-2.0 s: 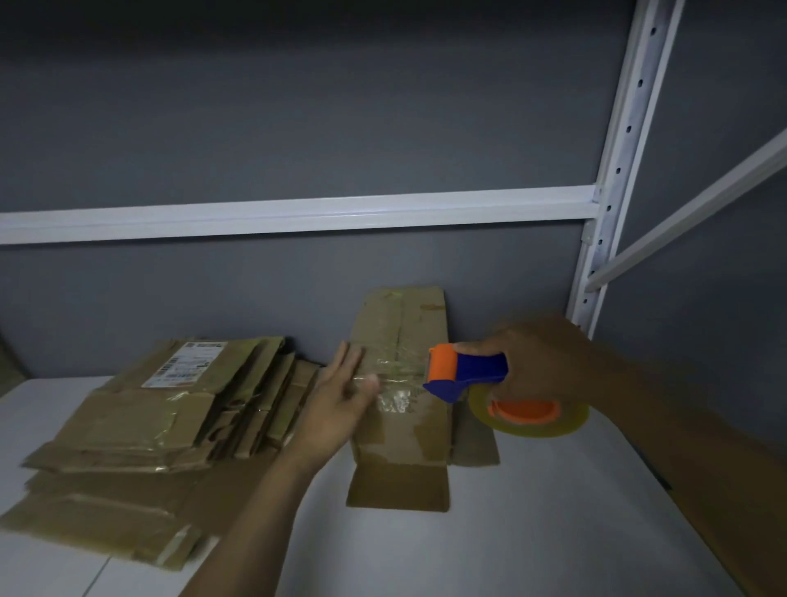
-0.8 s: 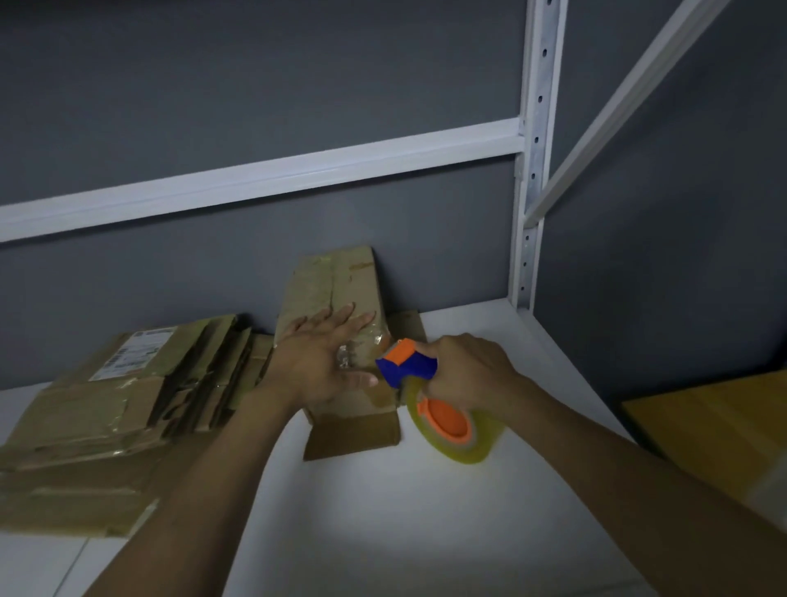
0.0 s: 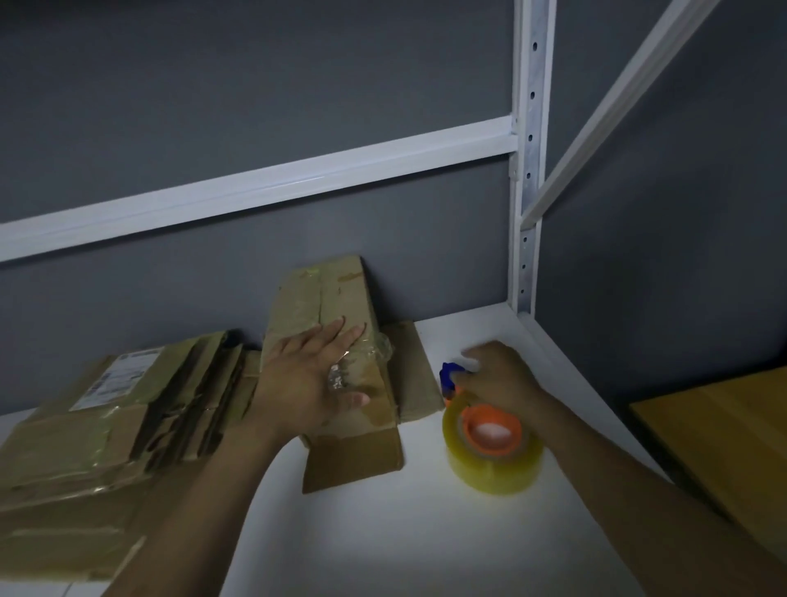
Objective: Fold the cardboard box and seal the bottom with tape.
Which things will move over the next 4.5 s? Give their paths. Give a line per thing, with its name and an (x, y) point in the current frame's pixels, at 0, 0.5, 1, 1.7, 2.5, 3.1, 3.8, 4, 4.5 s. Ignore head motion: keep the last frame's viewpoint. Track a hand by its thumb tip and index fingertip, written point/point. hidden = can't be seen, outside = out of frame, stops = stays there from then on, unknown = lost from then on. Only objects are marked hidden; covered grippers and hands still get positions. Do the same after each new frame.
large torn cardboard box: (332, 352) (328, 351) (328, 352) (329, 356) (328, 354) (330, 354) (347, 362) (340, 349) (335, 341)
left hand: (370, 397)/(358, 317) (366, 398)/(357, 320) (362, 400)/(356, 322) (278, 348)/(296, 322) (289, 356)/(295, 327) (271, 369)/(287, 333) (297, 292)/(292, 281) (272, 281)/(265, 274) (243, 319)/(225, 315)
right hand: (448, 375)/(459, 367) (409, 331)/(408, 340) (374, 345)/(372, 364) (374, 372)/(355, 321) (337, 396)/(331, 323) (349, 356)/(333, 323) (362, 359)/(352, 324) (381, 302)/(398, 294) (358, 289)/(385, 257)

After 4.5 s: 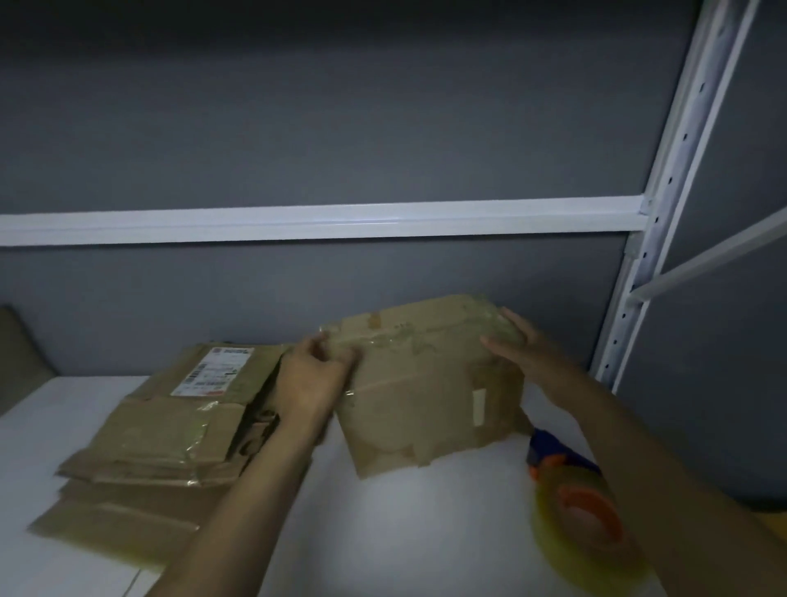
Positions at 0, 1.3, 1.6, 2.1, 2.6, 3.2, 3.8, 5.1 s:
large torn cardboard box: (424, 382) (428, 431) (423, 429) (423, 429) (423, 429) (423, 429) (392, 425) (399, 425)
blue and orange tape dispenser with tape roll: (585, 517) (584, 512) (587, 506) (593, 483) (538, 532) (588, 457) (522, 466) (569, 512)
left hand: (355, 345)/(332, 335) (417, 447)/(399, 411) (420, 448)/(407, 414) (549, 516)/(529, 433) (406, 431)/(418, 455) (351, 429)/(355, 465) (318, 426)/(311, 434) (451, 511)/(445, 421)
right hand: (473, 339)/(494, 310) (574, 478)/(579, 452) (605, 497)/(619, 488) (602, 486)/(614, 393) (511, 529)/(504, 416) (561, 460)/(526, 375) (489, 466)/(466, 382) (546, 518)/(535, 427)

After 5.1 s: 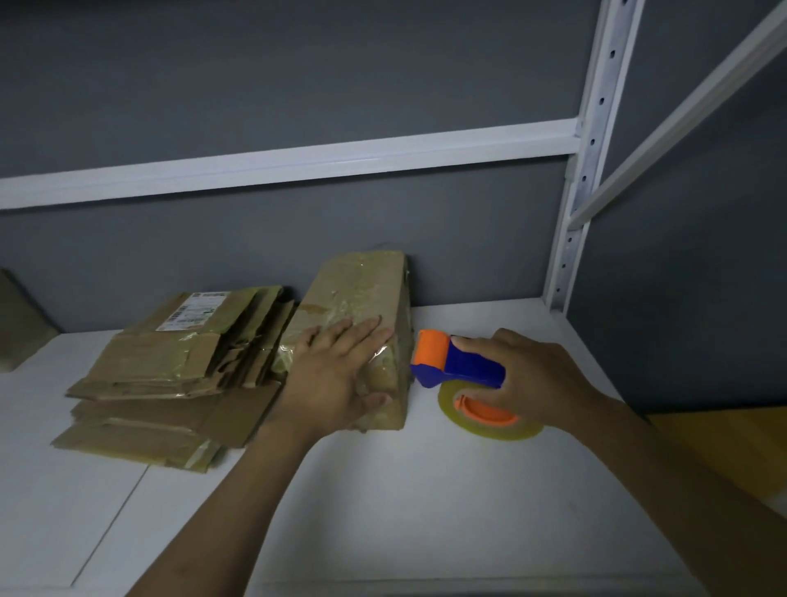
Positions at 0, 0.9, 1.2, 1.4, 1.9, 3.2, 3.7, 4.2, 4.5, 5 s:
large torn cardboard box: (354, 341) (358, 341) (360, 342) (355, 341) (355, 342) (368, 342) (368, 342) (362, 380) (363, 382) (369, 376)
blue and orange tape dispenser with tape roll: (480, 388) (502, 428) (504, 443) stops
left hand: (387, 395)/(384, 328) (378, 334)/(369, 296) (363, 325)/(366, 298) (361, 325)/(365, 300) (288, 331)/(313, 320) (328, 357)/(339, 311) (326, 354)/(334, 319) (392, 356)/(399, 326) (344, 331)/(342, 302) (313, 308)/(296, 279)
right hand: (461, 393)/(457, 326) (488, 409)/(493, 394) (436, 344)/(446, 337) (401, 309)/(384, 332) (397, 360)/(378, 321) (392, 343)/(375, 313) (385, 345)/(378, 322) (457, 307)/(427, 295) (376, 319)/(386, 306) (391, 323)/(443, 296)

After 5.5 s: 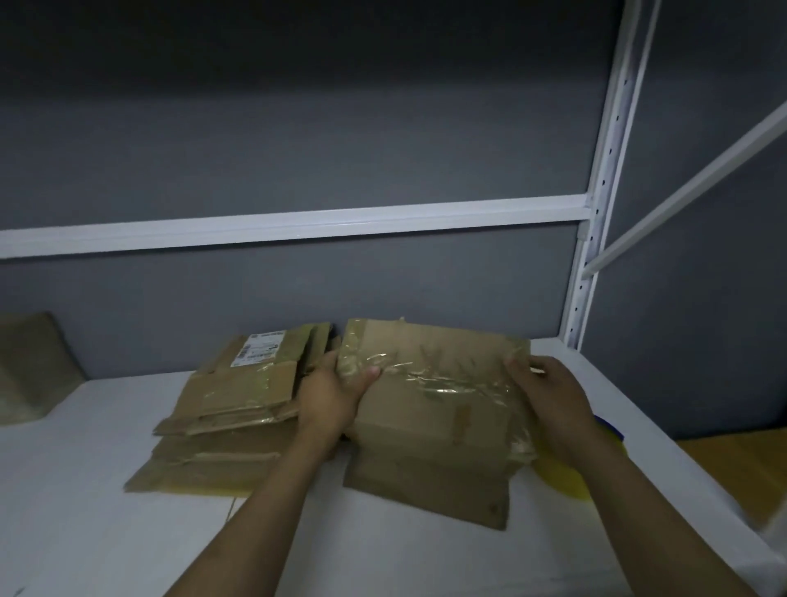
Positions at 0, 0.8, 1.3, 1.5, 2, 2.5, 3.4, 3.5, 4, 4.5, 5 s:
large torn cardboard box: (435, 406) (429, 419) (434, 428) (445, 436) (452, 444) (451, 440) (454, 439) (454, 436) (460, 440) (453, 438) (444, 421)
left hand: (380, 365)/(358, 359) (375, 487)/(344, 460) (415, 418)/(370, 347) (400, 447)/(380, 364) (422, 441)/(380, 457) (419, 482)/(416, 418) (400, 409)/(374, 373) (422, 414)/(378, 375) (399, 441)/(382, 411) (397, 433)/(318, 376) (377, 422)/(331, 386)
right hand: (506, 350)/(506, 367) (499, 442)/(510, 414) (498, 392)/(501, 362) (529, 381)/(525, 335) (475, 376)/(485, 377) (463, 420)/(492, 349) (518, 402)/(524, 345) (515, 399)/(524, 336) (517, 438)/(536, 337) (521, 433)/(526, 394) (536, 401)/(540, 375)

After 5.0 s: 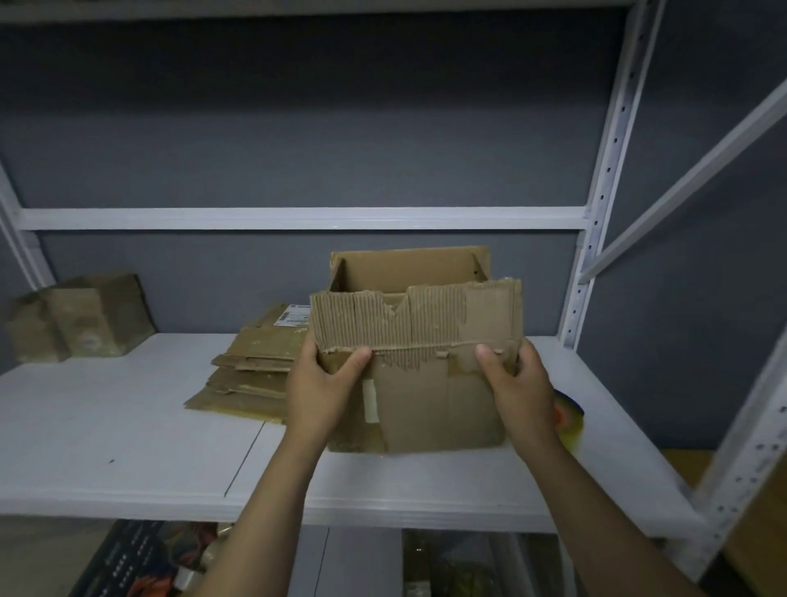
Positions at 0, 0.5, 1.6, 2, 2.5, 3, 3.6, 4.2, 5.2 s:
large torn cardboard box: (416, 357) (202, 362) (156, 320) (187, 306) (184, 309) (177, 306) stops
small cardboard box with white label: (289, 316) (289, 316) (289, 316) (289, 316) (289, 316) (289, 316) (290, 331) (308, 316) (455, 348)
left hand: (366, 346)/(338, 323) (60, 371)/(41, 336) (81, 318)/(68, 305) (117, 300)/(114, 282) (118, 300)/(110, 282) (125, 320)/(101, 303) (250, 337)/(252, 335) (259, 306)/(266, 307) (451, 325)/(447, 279)
right hand: (483, 348)/(493, 334) (229, 349)/(262, 333) (154, 312)/(170, 300) (176, 301)/(203, 289) (173, 305)/(202, 293) (190, 312)/(215, 306) (239, 356)/(278, 330) (287, 335)/(310, 313) (460, 312)/(465, 320)

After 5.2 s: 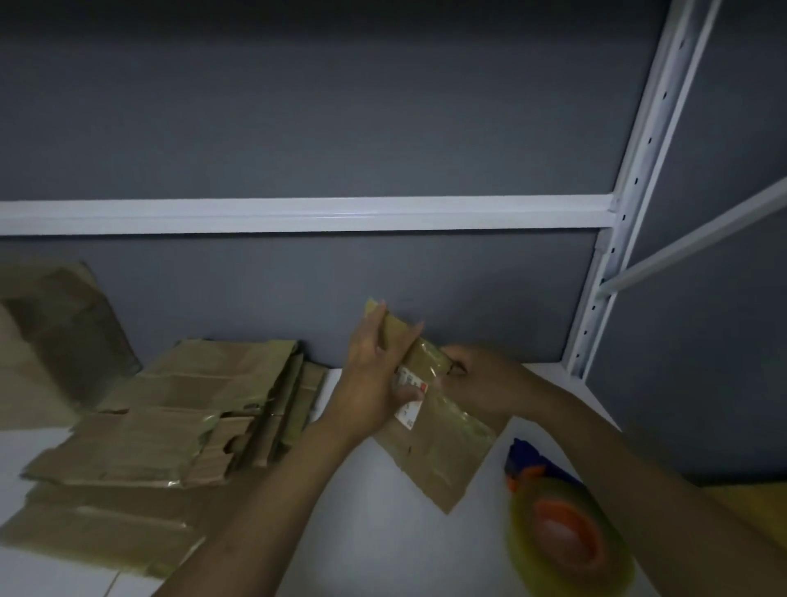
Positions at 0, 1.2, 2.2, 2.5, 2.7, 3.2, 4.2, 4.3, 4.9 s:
blue and orange tape dispenser with tape roll: (563, 523) (563, 523) (563, 523) (563, 523) (563, 523) (563, 523) (552, 461) (544, 413) (494, 360)
small cardboard box with white label: (430, 412) (426, 398) (419, 389) (421, 387) (425, 391) (445, 407) (457, 420) stops
left hand: (423, 390)/(415, 318) (408, 392)/(397, 390) (405, 390)/(379, 333) (400, 375)/(386, 327) (410, 380)/(405, 356) (438, 448)/(419, 398) (481, 424)/(456, 380) (476, 412)/(456, 381) (438, 312)/(451, 331)
right hand: (437, 376)/(445, 386) (464, 368)/(456, 369) (421, 367)/(436, 320) (432, 353)/(438, 329) (444, 360)/(444, 335) (452, 385)/(451, 360) (551, 447)/(565, 438) (548, 399)/(567, 386) (487, 364)/(489, 314)

